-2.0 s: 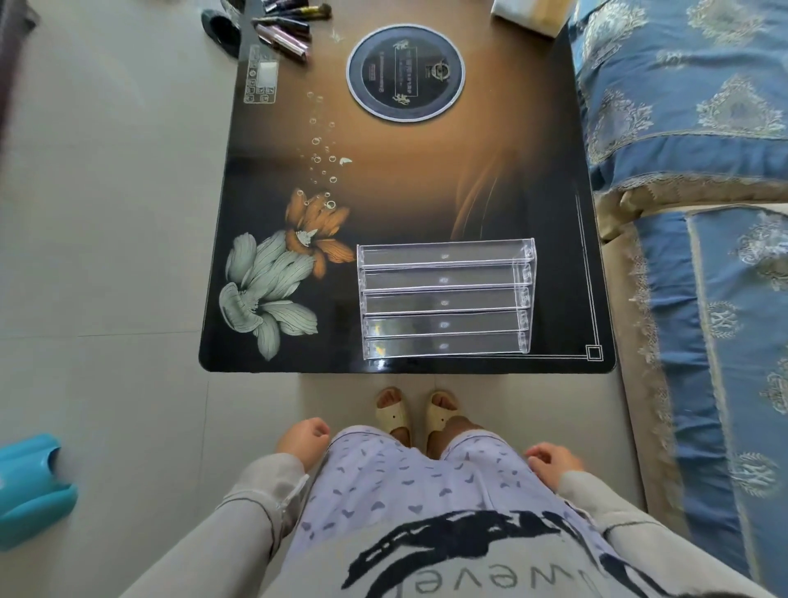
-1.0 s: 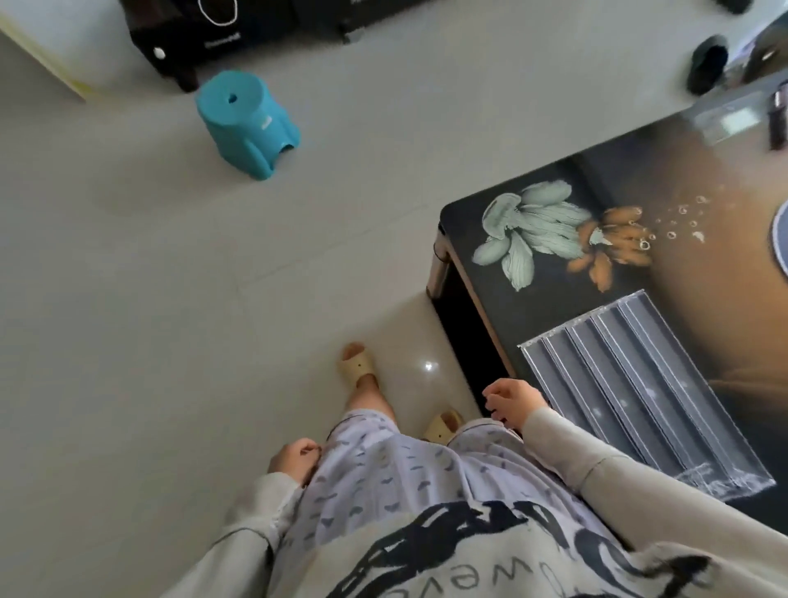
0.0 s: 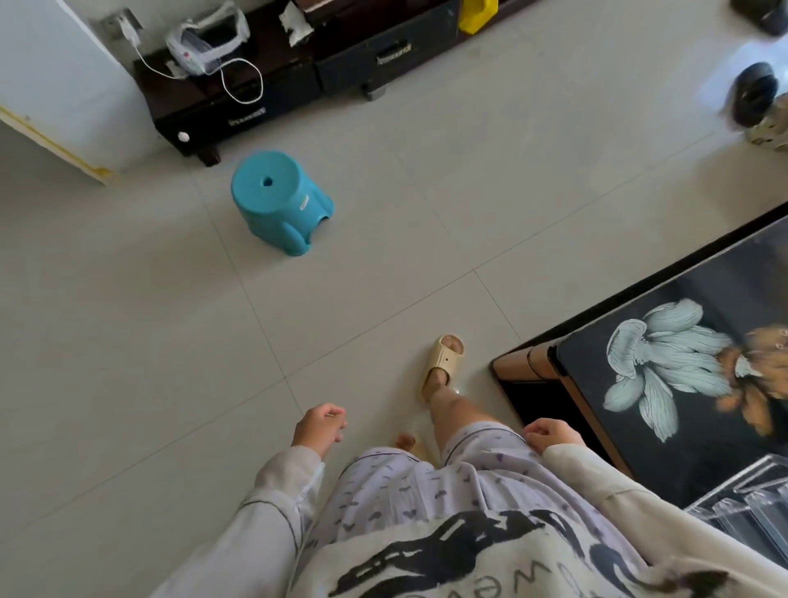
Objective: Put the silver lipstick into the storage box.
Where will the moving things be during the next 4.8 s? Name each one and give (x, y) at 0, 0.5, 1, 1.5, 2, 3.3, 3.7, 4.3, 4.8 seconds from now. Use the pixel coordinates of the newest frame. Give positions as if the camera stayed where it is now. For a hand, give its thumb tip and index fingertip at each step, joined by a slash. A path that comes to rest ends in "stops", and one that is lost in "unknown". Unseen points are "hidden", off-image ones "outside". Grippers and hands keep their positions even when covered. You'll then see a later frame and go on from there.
left hand: (338, 419)/(347, 419) (359, 312)/(367, 318) (432, 145)/(435, 154) (524, 73)/(532, 77) (588, 54)/(579, 68) outside outside outside outside
right hand: (528, 437)/(521, 435) (526, 278)/(516, 281) (559, 237)/(549, 242) (578, 210)/(565, 216) (724, 134)/(711, 143) outside outside outside outside

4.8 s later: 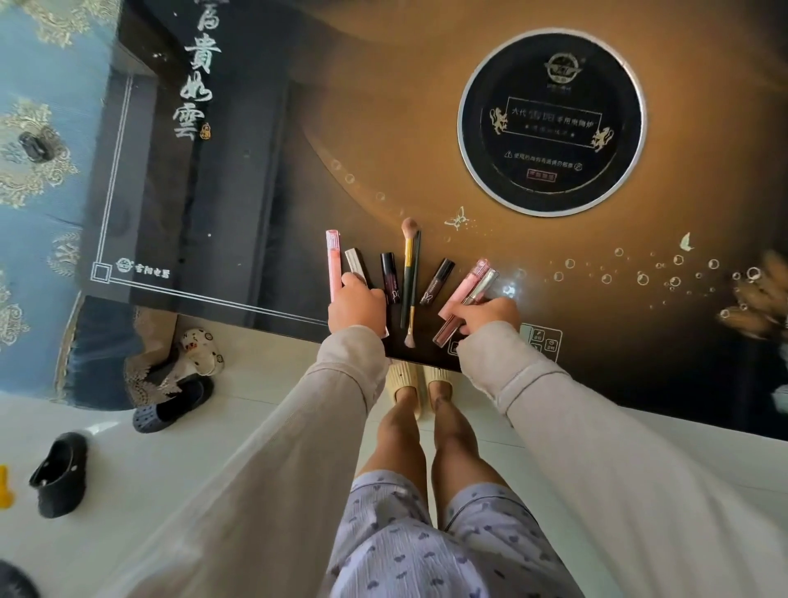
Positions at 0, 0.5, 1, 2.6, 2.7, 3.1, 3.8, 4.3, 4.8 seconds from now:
silver-capped red lipstick: (363, 284) (364, 337) (333, 452) (552, 512) (567, 522) (636, 551) outside outside outside
silver-capped coral lipstick: (465, 308) (478, 317) (573, 429) hidden outside outside outside outside outside
left hand: (367, 287)/(361, 289) (372, 338)/(361, 334) (335, 452)/(334, 451) (568, 531)/(561, 504) (578, 542)/(572, 513) (651, 581)/(641, 541) outside outside outside
right hand: (438, 310)/(460, 313) (469, 320)/(474, 323) (565, 436)/(576, 439) unknown

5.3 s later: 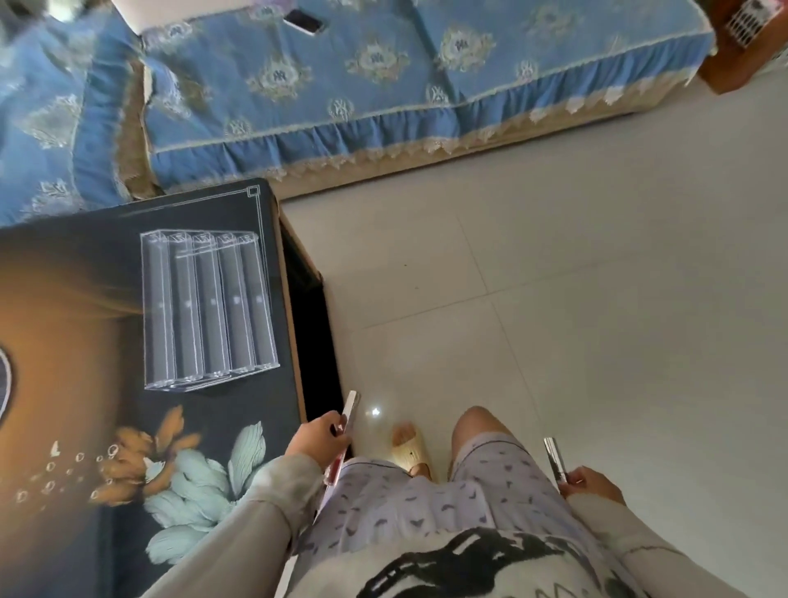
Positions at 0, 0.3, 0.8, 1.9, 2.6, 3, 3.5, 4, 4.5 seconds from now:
silver-capped red lipstick: (342, 432) (338, 393) (349, 385) (305, 345) (105, 337) (127, 330) (138, 328) stops
silver-capped coral lipstick: (559, 472) (519, 366) (447, 217) (294, 190) (97, 225) (108, 241) (119, 246) stops
left hand: (345, 430)/(342, 427) (338, 389)/(338, 387) (354, 374)/(352, 381) (305, 335)/(305, 342) (107, 318)/(96, 328) (126, 315)/(119, 317) (136, 315)/(137, 316) (136, 312)/(134, 316) (167, 325)/(134, 341)
right hand: (561, 485)/(561, 491) (525, 376)/(528, 383) (454, 225)/(457, 227) (313, 193)/(304, 182) (119, 231)/(101, 236) (122, 243)/(113, 251) (130, 249)/(128, 258) (129, 253)/(124, 260) (144, 248)/(122, 253)

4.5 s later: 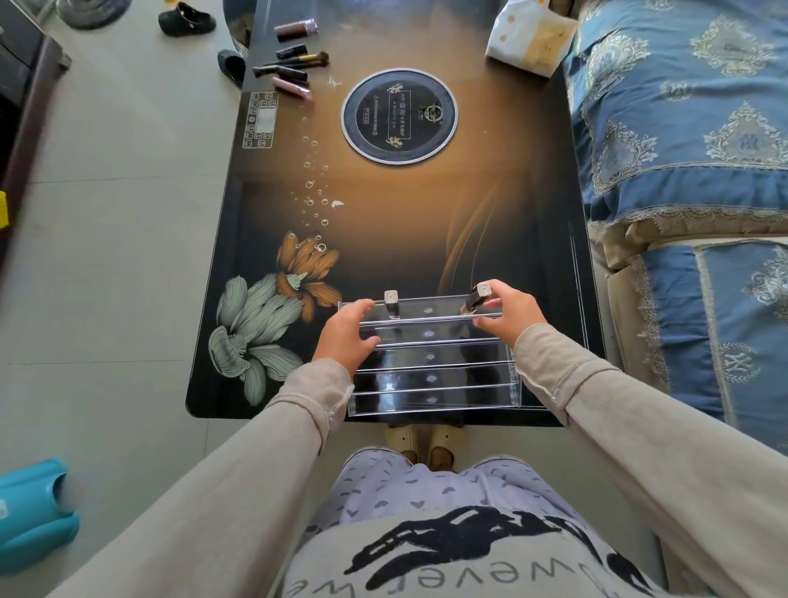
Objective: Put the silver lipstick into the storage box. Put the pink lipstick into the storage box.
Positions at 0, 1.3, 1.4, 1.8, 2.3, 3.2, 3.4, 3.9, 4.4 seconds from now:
left hand: (378, 337)/(371, 303) (334, 543)/(341, 537) (354, 588)/(361, 579) outside outside outside outside outside outside
right hand: (472, 320)/(475, 293) (514, 457)/(508, 460) (503, 457)/(496, 461) (413, 474)/(410, 492) (316, 510)/(320, 511) (80, 436)/(84, 444) (54, 409)/(67, 413) (38, 374)/(46, 379) (52, 246)/(34, 244)

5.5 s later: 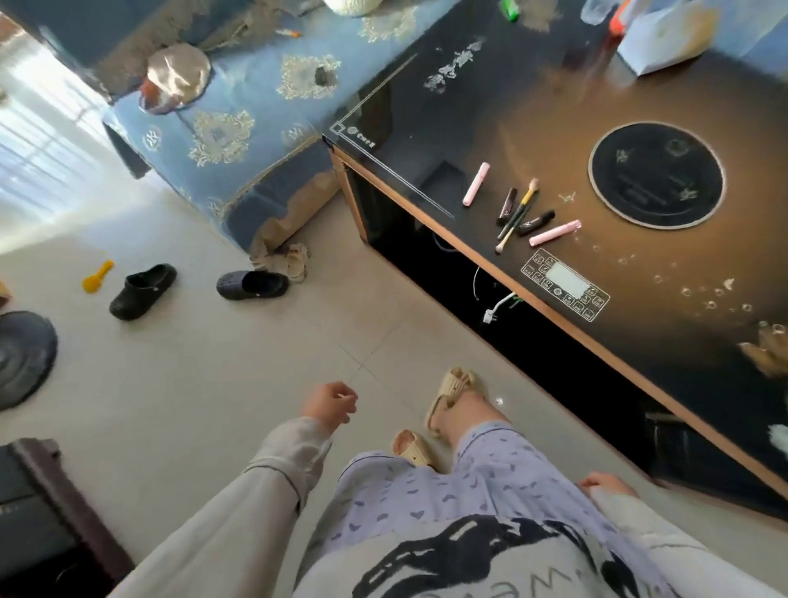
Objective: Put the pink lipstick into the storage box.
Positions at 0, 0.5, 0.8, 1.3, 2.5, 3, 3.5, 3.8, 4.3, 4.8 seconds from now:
pink lipstick tube: (475, 184) (475, 184) (475, 184) (475, 184) (401, 229) (505, 237) (567, 369) (603, 409) outside outside
pink lipstick tube: (555, 232) (555, 232) (555, 232) (555, 232) (549, 326) (541, 450) (531, 594) outside outside outside
left hand: (343, 400)/(353, 402) (349, 347)/(360, 345) (384, 276)/(395, 275) (471, 182)/(467, 167) (407, 227)/(393, 236) (513, 235)/(506, 236) (569, 369)/(565, 361) (600, 403)/(593, 395) outside outside
right hand: (574, 483)/(569, 488) (561, 338)/(556, 334) (554, 310)/(550, 304) (552, 243)/(562, 239) (546, 320)/(542, 339) unknown

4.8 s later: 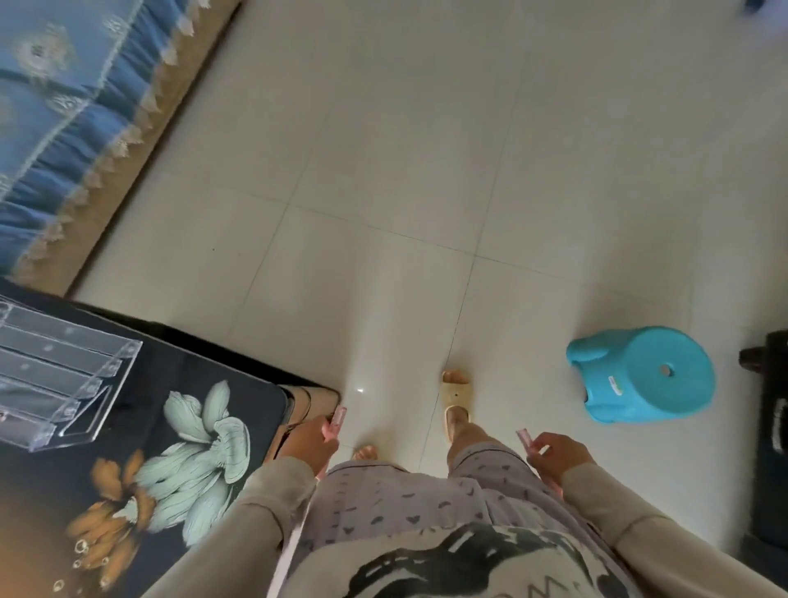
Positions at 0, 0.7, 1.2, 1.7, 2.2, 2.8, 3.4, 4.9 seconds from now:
pink lipstick tube: (330, 438) (326, 396) (213, 290) (202, 295) (198, 271) (81, 302) (93, 294) outside
pink lipstick tube: (538, 461) (466, 256) (361, 184) (230, 135) (146, 145) (59, 183) outside outside
left hand: (330, 433)/(326, 430) (322, 389)/(321, 396) (206, 282)/(208, 290) (195, 300)/(202, 294) (188, 280)/(199, 264) (77, 312)/(71, 296) (88, 297)/(84, 290) outside
right hand: (523, 440)/(526, 443) (451, 254)/(455, 255) (348, 184)/(356, 188) (214, 139)/(223, 143) (135, 154)/(143, 156) (63, 184)/(70, 181) outside outside

